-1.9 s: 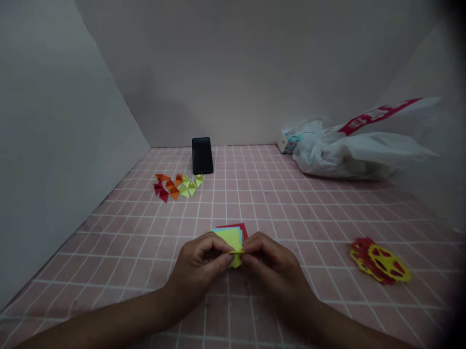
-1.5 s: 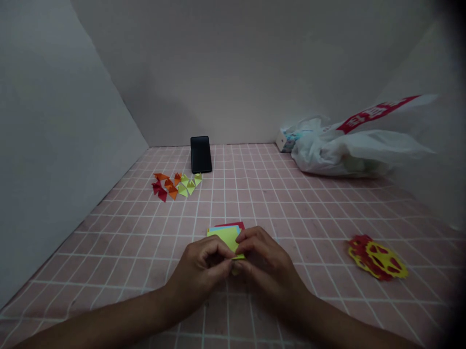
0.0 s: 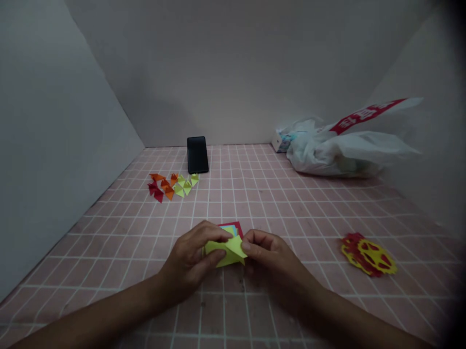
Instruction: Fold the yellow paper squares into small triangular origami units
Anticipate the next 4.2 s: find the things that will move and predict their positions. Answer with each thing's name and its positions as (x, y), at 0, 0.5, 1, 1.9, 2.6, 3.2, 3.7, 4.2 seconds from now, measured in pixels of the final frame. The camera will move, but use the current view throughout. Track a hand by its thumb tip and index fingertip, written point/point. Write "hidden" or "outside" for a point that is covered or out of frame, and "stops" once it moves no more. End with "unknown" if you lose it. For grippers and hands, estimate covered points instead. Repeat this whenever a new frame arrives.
partly folded yellow origami paper: (229, 250) (231, 254) (233, 254) (232, 250) (232, 252) (231, 253) (235, 257) (234, 263)
left hand: (223, 251)/(232, 242) (228, 253)/(227, 253) (228, 252)/(228, 248) (228, 253)/(226, 254) (229, 253)/(225, 256) (222, 248)/(222, 255) (230, 260)/(222, 270) (230, 258)/(224, 269)
right hand: (240, 241)/(246, 252) (234, 254)/(237, 249) (238, 252)/(240, 250) (235, 253)/(237, 256) (237, 252)/(241, 261) (237, 251)/(244, 260) (231, 259)/(242, 270) (235, 253)/(243, 269)

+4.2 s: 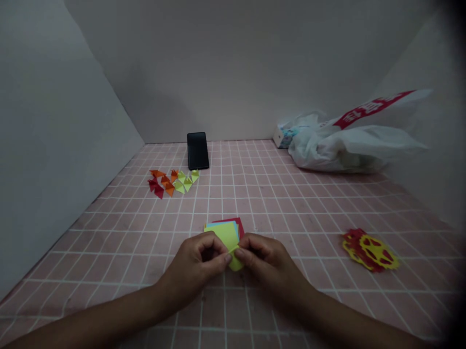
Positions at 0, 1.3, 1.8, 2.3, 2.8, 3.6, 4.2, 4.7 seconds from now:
partly folded yellow origami paper: (235, 259) (233, 256) (234, 254) (231, 247) (229, 248) (232, 247) stops
left hand: (231, 254)/(224, 265) (233, 251)/(225, 265) (230, 252)/(221, 262) (229, 246)/(222, 254) (225, 247)/(220, 241) (230, 252)/(233, 242) stops
right hand: (235, 249)/(244, 265) (235, 247)/(244, 260) (234, 248)/(245, 261) (234, 250)/(244, 260) (233, 249)/(236, 247) (238, 241)/(240, 245) stops

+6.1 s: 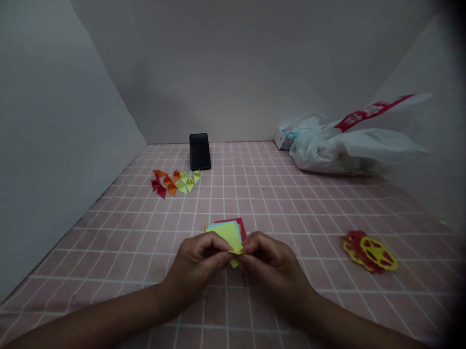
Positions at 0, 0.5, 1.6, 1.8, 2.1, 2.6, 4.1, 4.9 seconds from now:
left hand: (232, 254)/(230, 257) (231, 253)/(232, 250) (236, 249)/(235, 252) (236, 250)/(234, 253) (237, 252)/(234, 258) (236, 252)/(234, 262) (227, 238)/(227, 250) (235, 247)/(235, 249)
right hand: (237, 255)/(244, 262) (240, 246)/(242, 255) (237, 248)/(241, 253) (238, 249)/(239, 252) (239, 251)/(239, 257) (239, 251)/(238, 257) (240, 246)/(239, 247) (243, 249)/(235, 250)

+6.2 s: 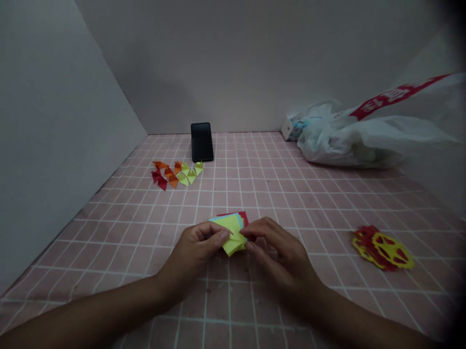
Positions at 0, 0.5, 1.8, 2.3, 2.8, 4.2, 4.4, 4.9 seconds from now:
partly folded yellow origami paper: (234, 244) (235, 246) (233, 245) (236, 248) (236, 252) stops
left hand: (233, 232)/(232, 241) (235, 236)/(235, 246) (235, 233)/(231, 241) (235, 237)/(233, 243) (237, 243)/(235, 249) (237, 241)/(241, 249) (237, 241)/(243, 245) (240, 245)/(240, 248)
right hand: (248, 245)/(240, 240) (243, 242)/(244, 246) (245, 248)/(243, 247) (249, 243)/(247, 247) (243, 248)/(246, 255) (244, 243)/(250, 255) stops

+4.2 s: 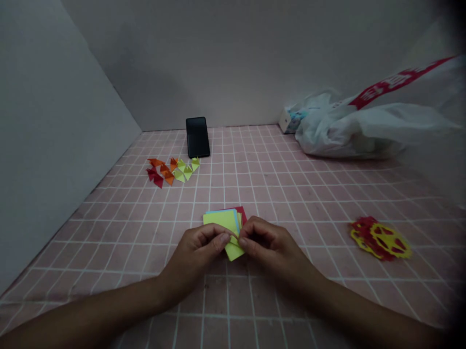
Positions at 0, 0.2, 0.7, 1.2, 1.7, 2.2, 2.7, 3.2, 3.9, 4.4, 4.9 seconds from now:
left hand: (233, 236)/(237, 245) (232, 237)/(239, 241) (236, 240)/(235, 243) (233, 241)/(235, 247) (233, 241)/(234, 249) (234, 240)/(236, 249) (233, 239)/(232, 245) (235, 242)/(234, 250) (233, 236)/(229, 244) (230, 233)/(226, 241) (236, 240)/(237, 246)
right hand: (240, 238)/(245, 250) (240, 239)/(245, 250) (241, 240)/(245, 252) (239, 241)/(243, 253) (237, 243)/(242, 253) (238, 242)/(244, 255) (241, 241)/(243, 253) (237, 242)/(244, 254) (243, 236)/(243, 245) (239, 246)/(234, 253) (240, 244)/(235, 254)

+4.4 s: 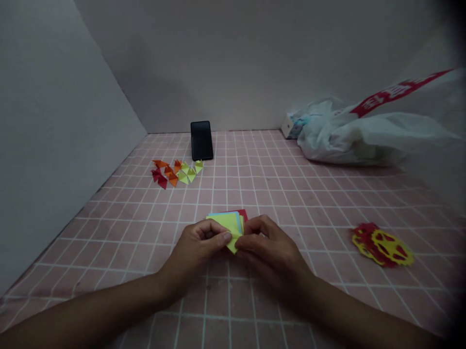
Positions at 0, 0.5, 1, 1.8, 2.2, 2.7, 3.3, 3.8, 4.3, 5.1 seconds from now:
partly folded yellow origami paper: (233, 243) (237, 249) (237, 251) (238, 251) (236, 249) (235, 241) (238, 244) (239, 243) (238, 242) (239, 247)
left hand: (234, 234)/(230, 242) (240, 241)/(241, 247) (241, 244)/(245, 246) (241, 250)/(244, 248) (240, 247)/(240, 245) (236, 237)/(233, 238) (237, 243)/(236, 244) (238, 240)/(234, 244) (237, 240)/(232, 241) (234, 246)/(234, 245)
right hand: (243, 247)/(238, 254) (243, 245)/(239, 255) (244, 246)/(238, 252) (239, 245)/(242, 242) (239, 244)/(242, 242) (241, 236)/(245, 235) (237, 244)/(248, 249) (240, 244)/(249, 248) (243, 240)/(248, 246) (242, 236)/(249, 248)

